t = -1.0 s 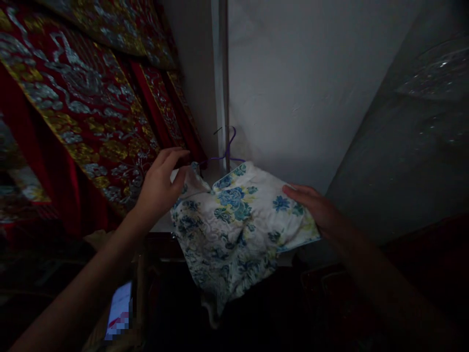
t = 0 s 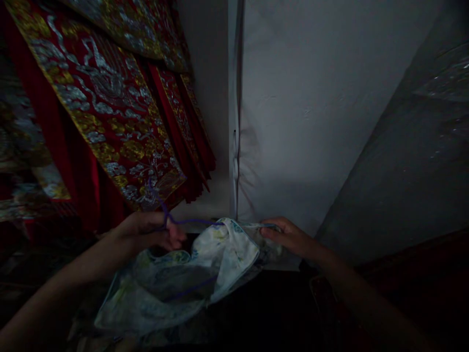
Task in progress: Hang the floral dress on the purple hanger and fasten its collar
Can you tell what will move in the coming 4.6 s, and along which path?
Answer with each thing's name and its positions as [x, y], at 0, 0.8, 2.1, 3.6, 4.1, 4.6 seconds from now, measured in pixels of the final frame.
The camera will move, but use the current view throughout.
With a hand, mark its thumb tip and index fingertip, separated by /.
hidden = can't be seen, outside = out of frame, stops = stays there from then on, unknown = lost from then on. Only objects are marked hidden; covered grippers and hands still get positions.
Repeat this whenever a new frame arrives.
white and blue floral dress: [194, 279] [239, 231] [246, 232] [250, 224] [234, 232] [217, 265]
purple wire hanger: [226, 200] [240, 167] stops
right hand: [258, 227]/[254, 235] [309, 174]/[299, 181] [258, 290]/[263, 304] [345, 183]/[335, 189] [288, 252]/[291, 243] [228, 227]/[209, 253]

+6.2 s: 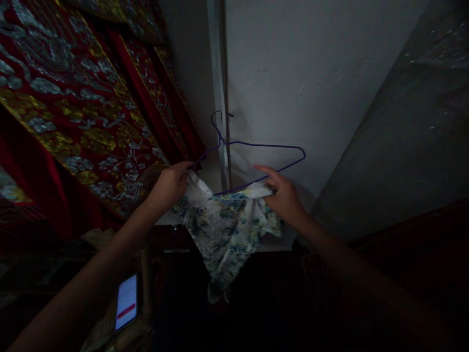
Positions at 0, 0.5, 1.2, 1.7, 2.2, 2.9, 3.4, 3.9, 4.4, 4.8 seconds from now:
white and blue floral dress: [226, 230] [238, 213] [235, 197] [159, 290] [209, 233] [220, 227] [213, 222] [220, 220] [220, 223] [215, 233]
purple wire hanger: [233, 161] [221, 147] [205, 135] [159, 198] [229, 174] [230, 156] stops
left hand: [185, 173]/[196, 165] [171, 160]/[169, 158] [178, 161]/[175, 160] [188, 154]/[210, 176] unknown
right hand: [260, 195]/[253, 169] [283, 156]/[272, 173] [296, 134]/[280, 145] [216, 221]/[220, 175] [259, 201]/[265, 173] [261, 225]/[256, 209] [244, 250]/[243, 255] [255, 250]/[253, 246] [261, 252]/[257, 257] [260, 254]/[261, 275]

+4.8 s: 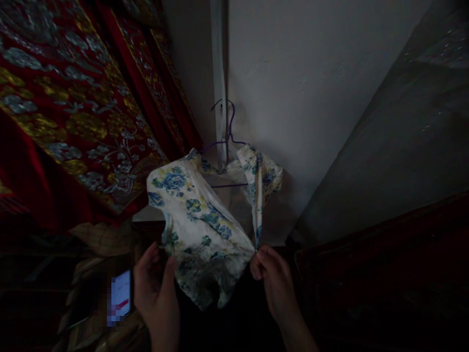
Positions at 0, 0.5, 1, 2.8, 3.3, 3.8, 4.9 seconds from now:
white and blue floral dress: [213, 227] [218, 219] [218, 210] [231, 249] [235, 272] [240, 306] [224, 227]
purple wire hanger: [229, 153] [229, 153] [229, 153] [229, 153] [229, 153] [229, 153] [248, 160]
left hand: [180, 257]/[164, 246] [235, 265]/[243, 266] [236, 255]/[242, 257] [180, 242]/[190, 242] unknown
right hand: [258, 248]/[259, 269] [242, 256]/[245, 282] [249, 156]/[252, 166] [227, 285]/[233, 299] unknown

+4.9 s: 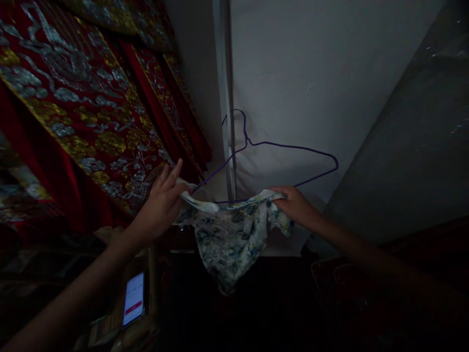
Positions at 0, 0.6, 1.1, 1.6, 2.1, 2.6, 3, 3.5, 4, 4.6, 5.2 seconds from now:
white and blue floral dress: [231, 235] [243, 231] [237, 227] [231, 223] [244, 217] [214, 291] [220, 253] [236, 215] [241, 213] [238, 214] [237, 212]
purple wire hanger: [253, 168] [250, 157] [243, 152] [237, 148] [239, 132] [203, 262] [197, 190] [233, 161] stops
left hand: [185, 197]/[195, 196] [206, 175]/[211, 175] unknown
right hand: [272, 201]/[263, 202] [296, 193]/[316, 151] unknown

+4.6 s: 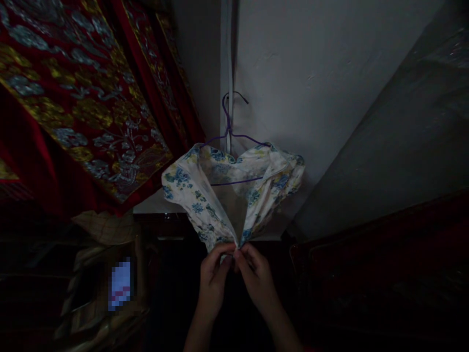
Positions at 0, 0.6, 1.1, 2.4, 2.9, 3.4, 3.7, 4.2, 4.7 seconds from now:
white and blue floral dress: [233, 200] [232, 198] [228, 204] [234, 197] [234, 232] [218, 239] [215, 232] [225, 250] [232, 229]
purple wire hanger: [231, 149] [231, 149] [231, 149] [231, 149] [231, 149] [231, 149] [231, 149] [231, 149] [245, 158]
left hand: [231, 256]/[237, 251] [234, 253]/[235, 250] [242, 256]/[238, 252] [189, 197]/[188, 201] [227, 232]/[236, 215] [192, 255]/[188, 261] [184, 257]/[170, 263] [199, 250]/[199, 247] [193, 181]/[192, 178]
right hand: [234, 251]/[236, 264] [241, 247]/[240, 256] [244, 148]/[246, 154] [215, 238]/[220, 241] [231, 198]/[214, 226] [243, 193]/[235, 177] [243, 187]/[234, 180] [266, 195]/[269, 189] [259, 199]/[262, 195]

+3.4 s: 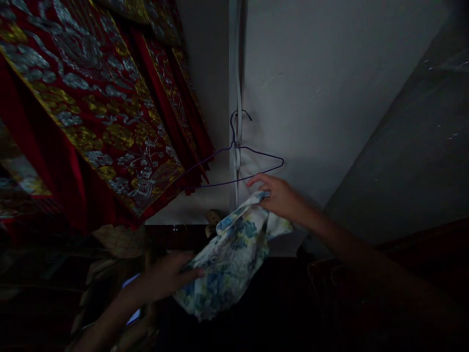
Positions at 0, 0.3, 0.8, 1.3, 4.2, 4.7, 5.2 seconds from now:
white and blue floral dress: [231, 256] [227, 248] [238, 268] [245, 245] [226, 231] [216, 227] [220, 221]
purple wire hanger: [234, 162] [234, 162] [234, 162] [267, 171] [256, 165] [237, 158] [252, 155]
left hand: [204, 272]/[199, 279] [196, 274]/[181, 281] [212, 268]/[211, 264] [205, 195]/[204, 192] [216, 223]/[215, 223] [212, 249]/[207, 240] [230, 274]/[223, 261]
right hand: [254, 207]/[245, 190] [254, 200]/[244, 193] [279, 209]/[282, 203] [272, 214]/[275, 209] [284, 207]/[296, 175] [268, 209]/[270, 170] [244, 256]/[240, 257]

